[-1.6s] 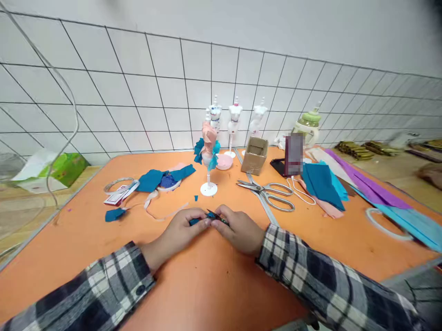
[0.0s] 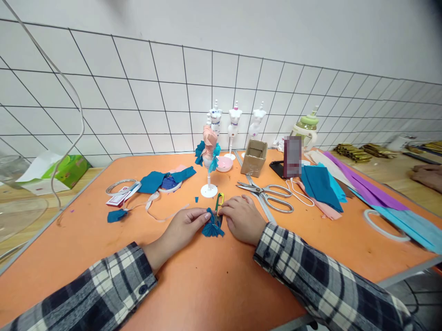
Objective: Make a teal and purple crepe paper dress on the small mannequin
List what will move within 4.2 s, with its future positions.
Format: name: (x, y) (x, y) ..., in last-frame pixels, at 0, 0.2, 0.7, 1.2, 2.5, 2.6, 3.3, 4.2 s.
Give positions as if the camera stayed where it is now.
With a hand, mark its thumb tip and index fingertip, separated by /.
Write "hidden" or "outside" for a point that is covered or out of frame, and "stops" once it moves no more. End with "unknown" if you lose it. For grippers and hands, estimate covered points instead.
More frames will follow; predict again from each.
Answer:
yellow and green thread snips: (219, 206) (226, 203) (232, 197) stops
left hand: (212, 214)/(208, 228) (210, 212)/(211, 222) (214, 217)/(212, 230) (217, 221)/(216, 226) (219, 230)/(214, 236) (219, 228)/(212, 236) (215, 222)/(212, 229) (212, 217)/(210, 225)
right hand: (228, 217)/(219, 215) (229, 215)/(227, 211) (216, 221)/(218, 220) (216, 218)/(220, 217) (216, 219)/(217, 219) (216, 219)/(218, 219) (238, 209)/(221, 197) (233, 199)/(226, 193)

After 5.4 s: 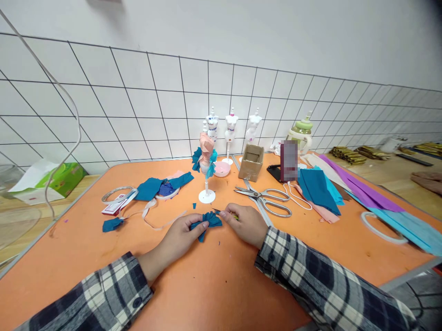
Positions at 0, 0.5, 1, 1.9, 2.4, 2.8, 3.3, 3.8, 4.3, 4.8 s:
pleated teal crepe paper ruffle: (208, 222) (208, 223) (208, 223) (208, 221) (205, 214) (209, 213) (208, 217) (213, 214) (218, 214) (218, 212)
yellow and green thread snips: (227, 214) (226, 214) (229, 217) (229, 211) (229, 218) (227, 230) stops
left hand: (210, 222)/(207, 233) (211, 223)/(208, 233) (211, 224)/(209, 234) (211, 222)/(212, 227) (207, 216)/(206, 212) (211, 217)/(208, 215) (212, 219)/(211, 217) (212, 220)/(211, 226) (209, 217)/(210, 213) (214, 181)/(212, 180)
right hand: (220, 213)/(225, 219) (221, 212)/(227, 222) (218, 216)/(225, 224) (222, 210)/(226, 215) (229, 220)/(225, 204) (208, 228)/(209, 226) (214, 225)/(213, 223) (217, 220)/(215, 222) (215, 216)/(215, 215) (219, 216)/(220, 214)

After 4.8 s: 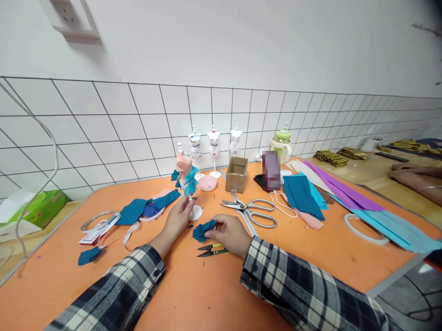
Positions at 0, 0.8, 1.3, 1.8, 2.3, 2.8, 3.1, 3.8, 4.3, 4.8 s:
pleated teal crepe paper ruffle: (204, 230) (191, 186) (195, 184) (197, 182) (198, 181) (200, 182) (202, 185) stops
small mannequin with peach and teal paper dress: (188, 180) (193, 182) (198, 182) (199, 181) (200, 181) (200, 181) (204, 181) stops
left hand: (198, 198)/(199, 196) (199, 206)/(200, 213) (201, 209)/(204, 209) stops
right hand: (204, 234)/(206, 232) (192, 189)/(197, 188) (198, 185)/(201, 179) (201, 182)/(206, 184) (202, 181)/(205, 181) (202, 183)/(217, 164) (202, 184)/(216, 165) (206, 190)/(204, 188) (208, 189)/(211, 181) (211, 176)/(216, 178)

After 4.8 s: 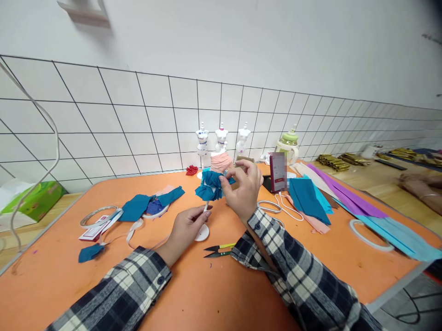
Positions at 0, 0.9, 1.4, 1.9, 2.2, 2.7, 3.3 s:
pleated teal crepe paper ruffle: (210, 185) (207, 184) (196, 178) (176, 184) (180, 183) (184, 181) (188, 180)
yellow and green thread snips: (220, 250) (220, 250) (220, 250) (220, 250) (224, 250) (221, 249) (220, 235)
small mannequin with peach and teal paper dress: (214, 181) (212, 180) (197, 182) (182, 180) (189, 182) (192, 179) (194, 176)
left hand: (208, 212)/(211, 209) (209, 212)/(212, 212) (206, 206)/(205, 215) (192, 203)/(192, 203) (196, 205)/(197, 205) (197, 214)/(202, 205) (189, 208)/(188, 199)
right hand: (222, 176)/(227, 177) (210, 189)/(212, 184) (214, 197)/(222, 186) (210, 219)/(211, 219) (233, 261)/(226, 243) (234, 258)/(226, 244) (217, 239)/(223, 232)

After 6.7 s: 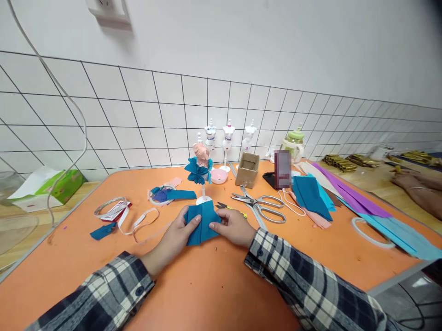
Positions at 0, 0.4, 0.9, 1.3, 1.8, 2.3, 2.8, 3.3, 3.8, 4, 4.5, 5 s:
yellow and green thread snips: (227, 208) (227, 208) (227, 208) (230, 209) (217, 203) (194, 240) (198, 244) (201, 249) (202, 245) stops
flat teal crepe paper piece: (202, 222) (203, 220) (204, 222) (194, 213) (181, 218) (180, 213) (179, 217) (184, 219) (185, 221) (185, 222) (185, 220) (182, 219)
left hand: (203, 215)/(202, 210) (201, 214)/(200, 203) (200, 216)/(200, 211) (189, 207)/(195, 205) (179, 213)/(179, 201) (176, 208)/(184, 201) (182, 214)/(182, 199) (187, 217)/(187, 201) (191, 223)/(194, 216) stops
right hand: (207, 225)/(210, 226) (214, 224)/(215, 222) (234, 201)/(235, 203) (229, 217)/(233, 209) (217, 218)/(218, 216) (202, 230)/(200, 244) (203, 227)/(192, 249) (200, 229)/(193, 255) (200, 230)/(196, 252) (201, 231)/(198, 252) (204, 226)/(197, 251) (203, 226)/(199, 249)

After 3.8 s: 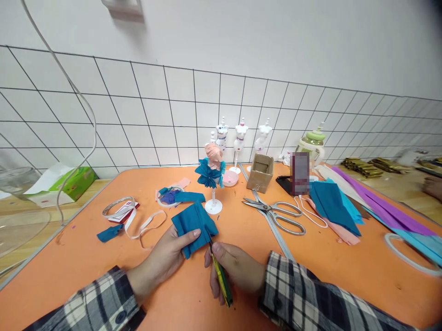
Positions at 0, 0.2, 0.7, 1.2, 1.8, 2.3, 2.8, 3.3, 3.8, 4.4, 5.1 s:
left hand: (202, 231)/(204, 223) (202, 230)/(200, 226) (202, 231)/(201, 221) (198, 230)/(200, 223) (203, 235)/(204, 231) (201, 233)/(201, 229) (204, 236)/(206, 237) stops

